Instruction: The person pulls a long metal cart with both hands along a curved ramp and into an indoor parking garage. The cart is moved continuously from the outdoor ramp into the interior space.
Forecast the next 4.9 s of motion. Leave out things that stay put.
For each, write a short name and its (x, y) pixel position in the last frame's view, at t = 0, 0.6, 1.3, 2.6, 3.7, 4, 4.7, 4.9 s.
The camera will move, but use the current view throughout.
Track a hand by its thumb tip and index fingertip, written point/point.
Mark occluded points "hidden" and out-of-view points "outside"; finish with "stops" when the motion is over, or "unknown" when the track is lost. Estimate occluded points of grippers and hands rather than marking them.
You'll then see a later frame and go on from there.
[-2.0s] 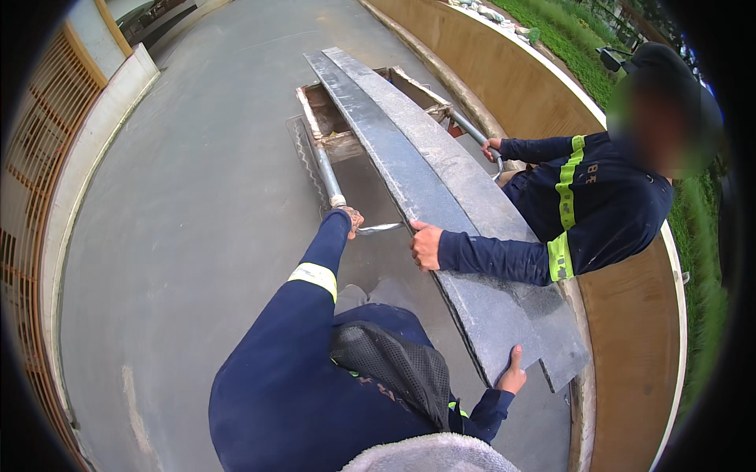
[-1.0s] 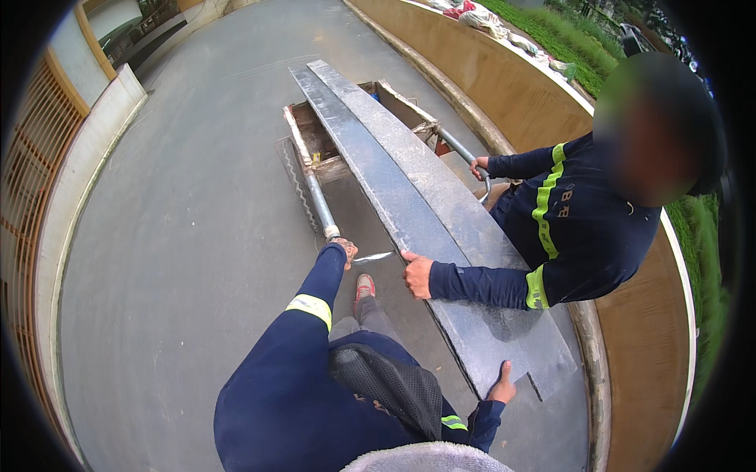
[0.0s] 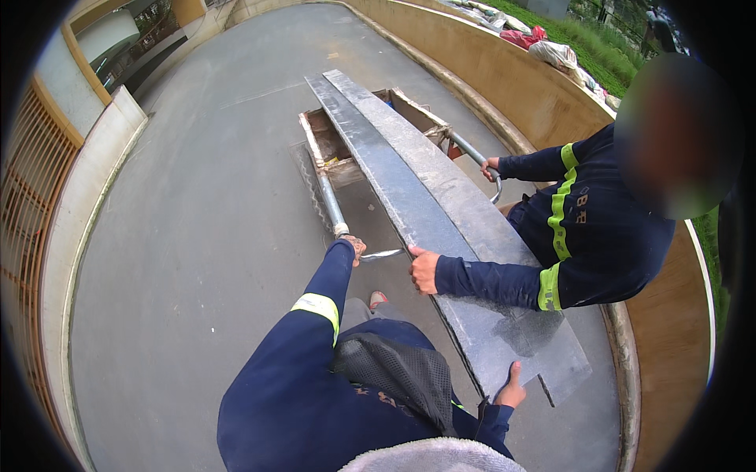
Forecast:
metal two-wheeled handcart: (344, 169) (339, 163) (349, 170) (342, 181) (335, 162) (333, 175) (338, 151) (334, 160)
stack of long gray stone slabs: (430, 212) (425, 200) (433, 215) (428, 225) (413, 196) (413, 208) (420, 188) (416, 195)
left hand: (352, 264)/(354, 256) (353, 262)/(355, 255) (359, 257)/(362, 249) (356, 265)/(357, 258) (351, 260)/(353, 253) (351, 270)/(352, 262) (352, 248)/(354, 242) (351, 253)/(353, 248)
right hand: (515, 362)/(512, 368) (518, 358)/(516, 365) (512, 357)/(508, 364) (506, 358)/(502, 364) (508, 355)/(500, 366) (508, 362)/(500, 369) (508, 340)/(502, 350) (511, 349)/(502, 356)

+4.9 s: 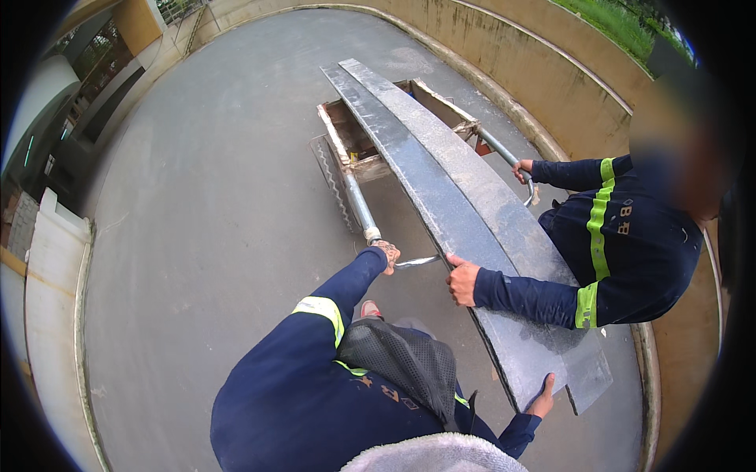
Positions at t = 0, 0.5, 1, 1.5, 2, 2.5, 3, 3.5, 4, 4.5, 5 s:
metal two-wheeled handcart: (369, 164) (372, 166) (376, 144) (363, 167) (351, 166) (342, 161) (339, 175) (352, 172) (343, 156) (344, 138) (345, 147)
stack of long gray stone slabs: (462, 209) (470, 214) (478, 185) (438, 206) (430, 207) (422, 202) (417, 211) (436, 209) (418, 189) (421, 171) (418, 179)
left hand: (386, 267)/(388, 261) (387, 269)/(388, 263) (405, 251)/(406, 244) (384, 272)/(385, 263) (367, 264)/(370, 258) (352, 268)/(355, 258) (359, 269)/(361, 261) (369, 272)/(371, 264) (361, 253)/(362, 247) (358, 243)/(361, 236) (359, 246)/(360, 239)
right hand: (550, 375)/(538, 379) (556, 378)/(544, 384) (571, 343)/(558, 359) (521, 369)/(511, 383) (517, 358)/(505, 365) (506, 379)/(491, 386) (504, 360)/(495, 367) (523, 363)/(512, 371) (494, 346)/(494, 355) (507, 344)/(505, 357) (497, 347)/(493, 359)

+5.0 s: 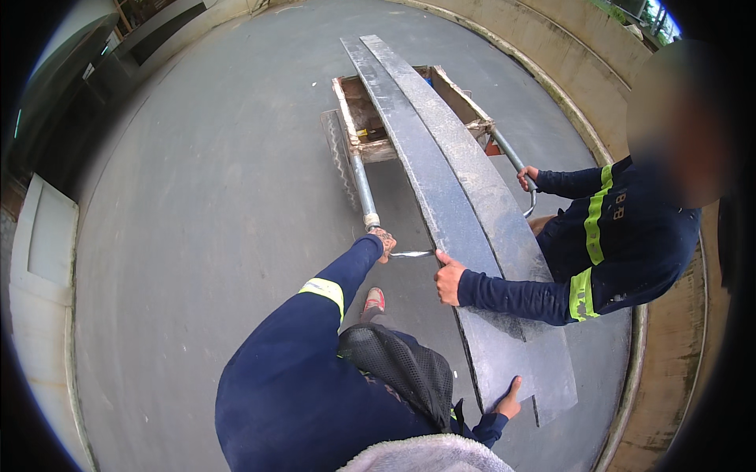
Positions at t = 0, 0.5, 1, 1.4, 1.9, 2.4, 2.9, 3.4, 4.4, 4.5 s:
metal two-wheeled handcart: (377, 145) (375, 159) (381, 169) (375, 158) (380, 147) (370, 153) (406, 143) (393, 199) (367, 148) (369, 147)
stack of long gray stone slabs: (456, 194) (454, 204) (460, 217) (455, 205) (461, 203) (452, 202) (499, 204) (471, 254) (446, 188) (446, 183)
left hand: (381, 257)/(383, 250) (381, 269)/(381, 262) (387, 277)/(387, 269) (382, 264)/(383, 256) (380, 264)/(383, 256) (380, 264)/(382, 256) (403, 276)/(407, 263) (391, 296)/(393, 288) (377, 255)/(381, 250) (378, 256)/(381, 251)
right hand: (518, 378)/(509, 387) (521, 381)/(508, 391) (522, 389)/(509, 399) (522, 378)/(511, 388) (520, 398)/(514, 398) (521, 381)/(514, 382) (562, 410)/(551, 410) (521, 413)/(515, 410) (531, 380)/(523, 381) (533, 378)/(525, 378)

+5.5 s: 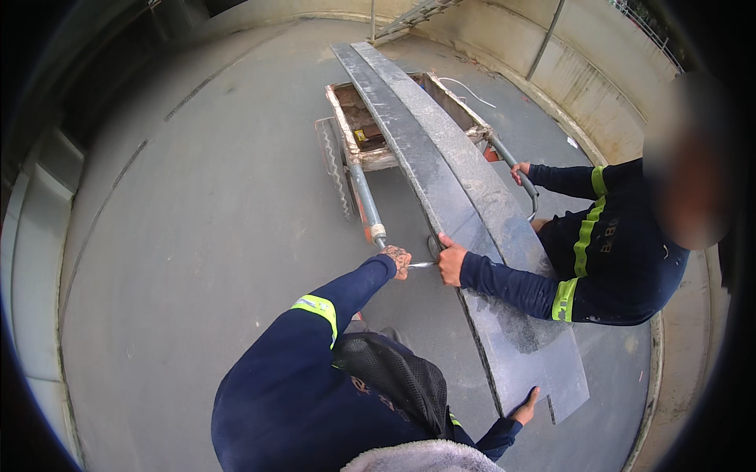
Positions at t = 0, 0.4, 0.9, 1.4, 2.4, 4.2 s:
metal two-wheeled handcart: (378, 153) (369, 141) (353, 137) (367, 131) (393, 155) (413, 193)
stack of long gray stone slabs: (461, 192) (452, 180) (437, 176) (448, 174) (465, 194) (508, 256)
left hand: (402, 267)/(400, 263) (394, 259)/(391, 254) (384, 250)/(381, 246) (393, 247)/(388, 242) (411, 264)/(405, 257) (433, 287)/(427, 281)
right hand: (542, 383)/(530, 384) (539, 378)/(531, 379) (525, 369)/(522, 370) (529, 362)/(526, 364) (536, 374)/(530, 374) (554, 399)/(545, 397)

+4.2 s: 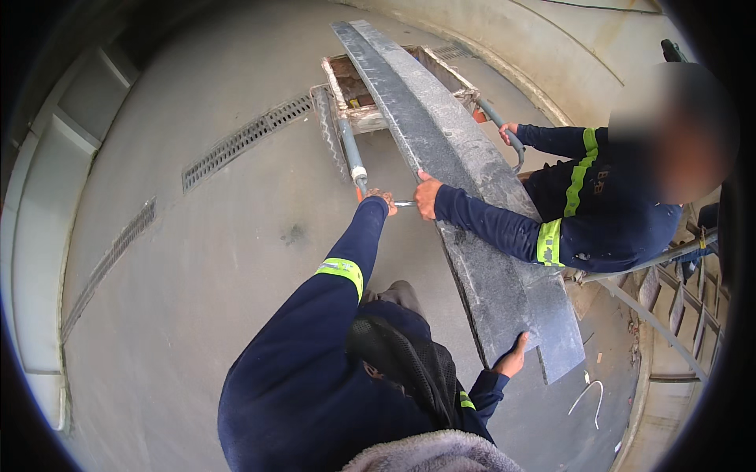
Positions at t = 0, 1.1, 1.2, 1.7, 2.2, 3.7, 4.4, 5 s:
metal two-wheeled handcart: (366, 114) (377, 129) (376, 126) (369, 110) (365, 100) (353, 102) (350, 97) (376, 92)
stack of long gray stone slabs: (455, 157) (463, 183) (457, 174) (443, 147) (434, 130) (427, 131) (432, 134) (452, 131)
left hand: (388, 209)/(384, 205) (397, 210)/(393, 205) (398, 208)/(394, 205) (393, 196)/(390, 199) (393, 192)/(390, 191) (379, 184)/(375, 185) (377, 183)/(372, 184) (396, 179)/(391, 180)
right hand: (529, 332)/(519, 335) (522, 326)/(515, 326) (522, 322)/(515, 324) (524, 301)/(515, 304) (516, 276)/(511, 295) (505, 273)/(495, 297) (513, 281)/(503, 298) (526, 292)/(512, 311)

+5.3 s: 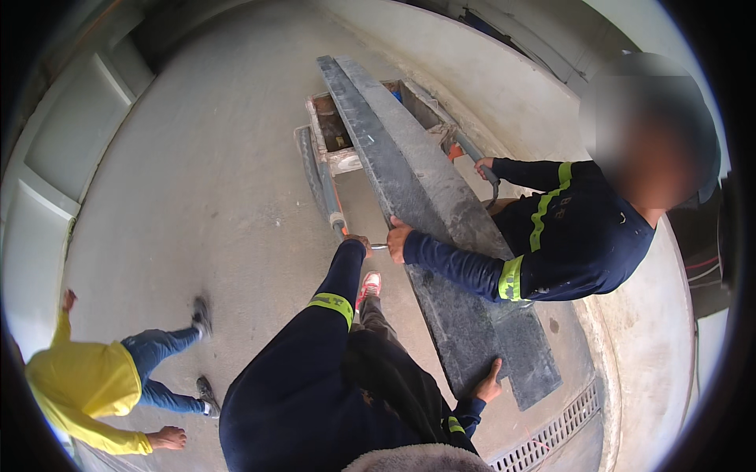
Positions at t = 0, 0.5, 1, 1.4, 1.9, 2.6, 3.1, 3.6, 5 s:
metal two-wheeled handcart: (344, 155) (345, 153) (348, 171) (355, 157) (358, 154) (339, 167) (360, 180) (341, 185) (339, 133)
stack of long gray stone slabs: (419, 198) (425, 192) (433, 224) (440, 209) (440, 199) (423, 214) (440, 240) (421, 244) (407, 168)
left hand: (367, 246)/(361, 247) (368, 244)/(365, 243) (371, 261)/(366, 259) (378, 253)/(373, 251) (379, 251)/(373, 248) (363, 261)/(358, 258) (376, 259)/(369, 257) (364, 267)/(360, 264) (360, 233)/(354, 234)
right hand: (498, 359)/(485, 372) (502, 355)/(489, 367) (506, 377)/(493, 382) (512, 373)/(501, 379) (514, 365)/(495, 376) (498, 398)/(495, 387) (492, 384)/(493, 378) (487, 395)/(487, 387) (495, 328)/(483, 339)

